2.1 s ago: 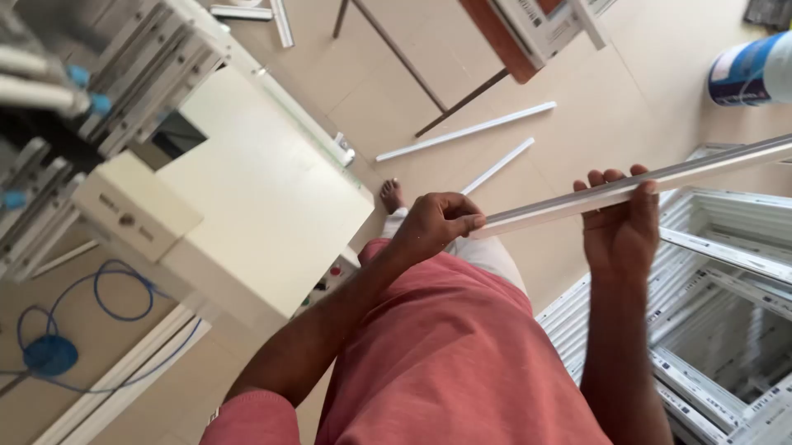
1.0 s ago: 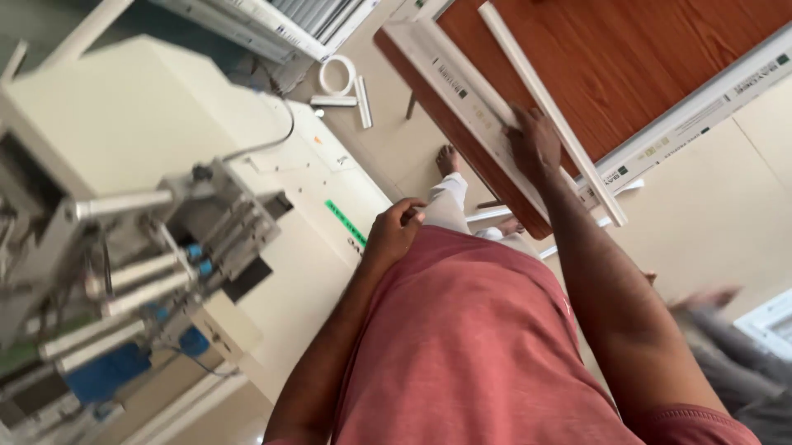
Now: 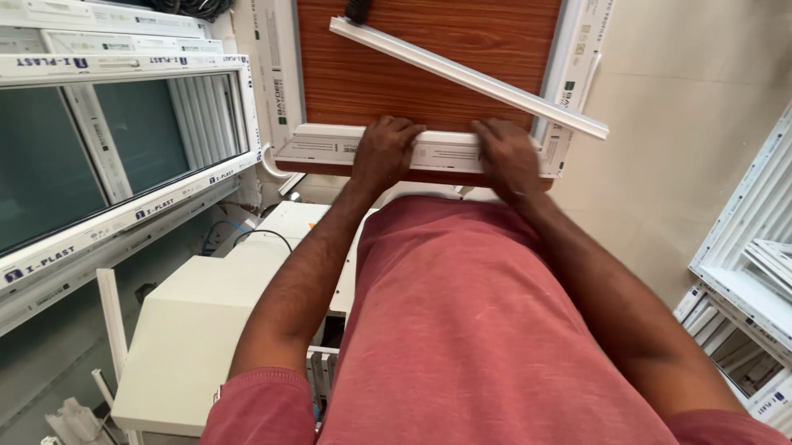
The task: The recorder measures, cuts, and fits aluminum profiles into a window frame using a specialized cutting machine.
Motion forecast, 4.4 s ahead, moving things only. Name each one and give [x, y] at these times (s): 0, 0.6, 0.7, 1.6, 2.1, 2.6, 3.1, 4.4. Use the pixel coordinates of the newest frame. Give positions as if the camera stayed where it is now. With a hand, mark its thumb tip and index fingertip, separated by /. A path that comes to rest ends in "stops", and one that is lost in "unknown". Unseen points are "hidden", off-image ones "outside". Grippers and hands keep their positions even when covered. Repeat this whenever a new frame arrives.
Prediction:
white glazing bead strip: [470, 78] [470, 78] [488, 96] [374, 293] [322, 379] [239, 411] [203, 380] [220, 354]
left hand: [414, 142]/[420, 127] [393, 167]/[402, 134] [406, 174]/[418, 139] [317, 342]/[324, 316] outside/[267, 440] outside outside [157, 420]/[167, 416]
right hand: [480, 139]/[476, 124] [483, 180]/[490, 139] [511, 169]/[525, 133] [381, 384]/[367, 368] [304, 442]/[288, 424] outside [149, 431]/[137, 435] [171, 381]/[163, 379]

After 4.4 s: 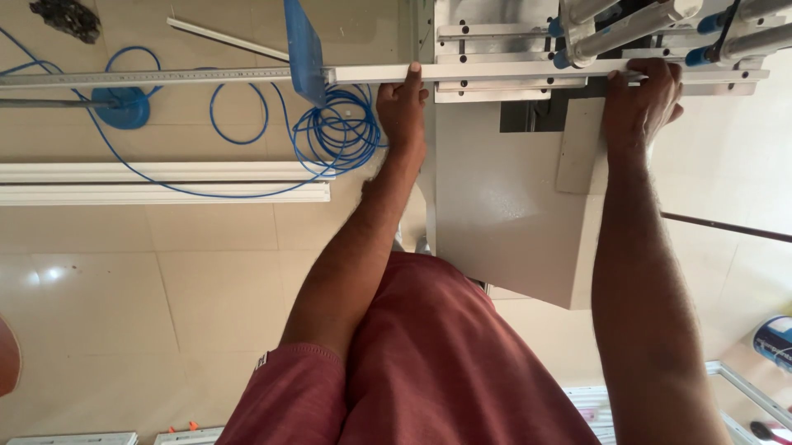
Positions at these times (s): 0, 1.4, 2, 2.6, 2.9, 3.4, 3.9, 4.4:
white glazing bead strip: [497, 72] [489, 70] [491, 68] [491, 67] [490, 66] [490, 66] [481, 61] [483, 58]
left hand: [416, 65]/[415, 74] [422, 67]/[418, 74] [423, 69]/[417, 71] [423, 70]/[417, 70] [422, 69]/[418, 71] [418, 70]/[413, 70] [405, 79]/[411, 38] [411, 56]/[412, 56]
right hand: [615, 80]/[632, 69] [616, 75]/[630, 57] [619, 73]/[630, 59] [622, 75]/[631, 61] [616, 72]/[629, 57] [616, 76]/[624, 57] [607, 70]/[616, 56] [607, 69]/[613, 58]

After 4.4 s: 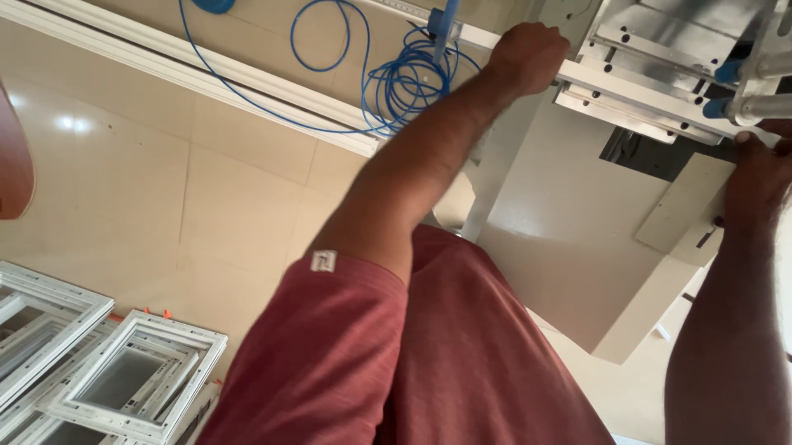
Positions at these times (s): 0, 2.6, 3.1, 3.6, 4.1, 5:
white glazing bead strip: [614, 87] hidden [738, 149] stops
right hand: [743, 147]/[756, 139] [590, 321]/[570, 328] [518, 331]/[560, 317] [526, 329]/[558, 308] [540, 338]/[570, 309] [552, 347]/[573, 320]

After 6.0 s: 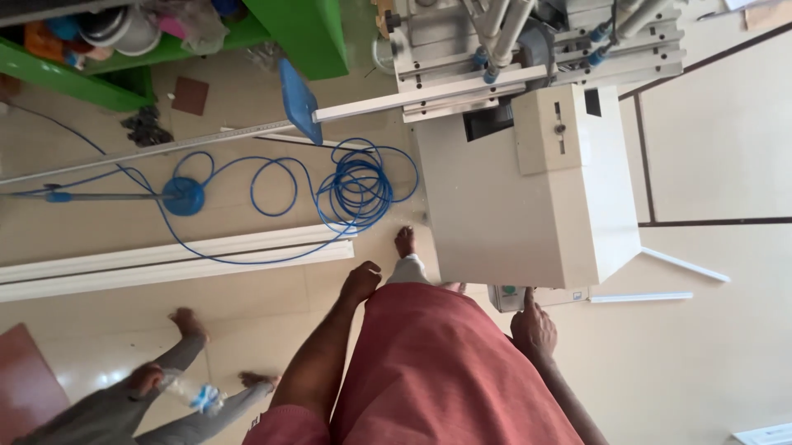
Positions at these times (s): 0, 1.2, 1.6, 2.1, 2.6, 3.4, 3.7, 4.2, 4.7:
left hand: [378, 275]/[378, 270] [386, 293]/[382, 287] [381, 297]/[381, 290] [352, 373]/[349, 366] [370, 384]/[366, 379] [399, 333]/[395, 326] [395, 341]/[393, 335] [385, 359]/[382, 353] [380, 355]/[377, 349]
right hand: [521, 316]/[534, 281] [519, 296]/[529, 266] [523, 288]/[530, 258] [530, 286]/[539, 256] [539, 298]/[562, 267] [570, 304]/[586, 273] [570, 306]/[588, 271] [559, 314]/[578, 281] [541, 326]/[552, 299]

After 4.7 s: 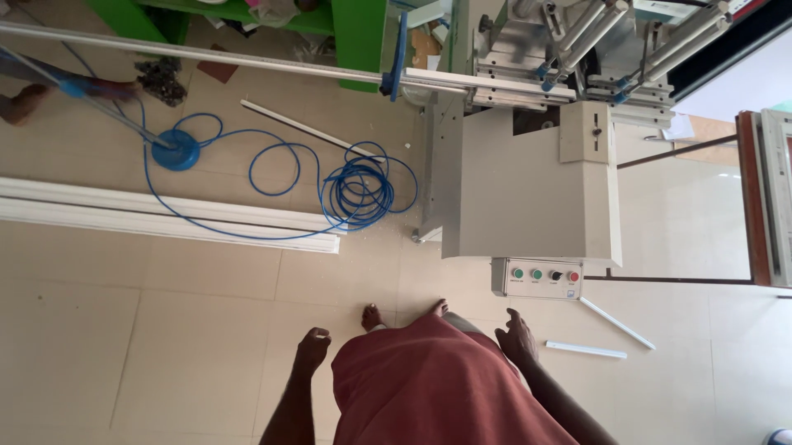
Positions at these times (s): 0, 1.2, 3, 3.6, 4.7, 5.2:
white glazing bead strip: [489, 84] [489, 84] [449, 66] [461, 193] outside outside
left hand: [330, 336]/[327, 332] [355, 343]/[357, 339] [428, 85]/[424, 71] [400, 205]/[390, 202] outside outside
right hand: [497, 329]/[510, 307] [493, 294]/[503, 297] unknown

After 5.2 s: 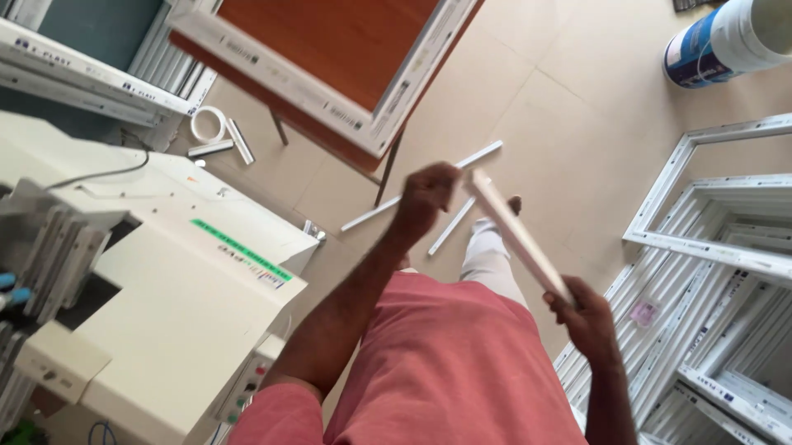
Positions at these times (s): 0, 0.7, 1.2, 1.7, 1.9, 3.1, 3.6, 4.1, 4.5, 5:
white glazing bead strip: [532, 257] outside outside outside outside outside outside outside outside outside
left hand: [447, 173]/[453, 182] outside outside outside outside outside outside outside outside outside
right hand: [552, 296]/[554, 284] outside outside outside outside outside outside outside outside outside

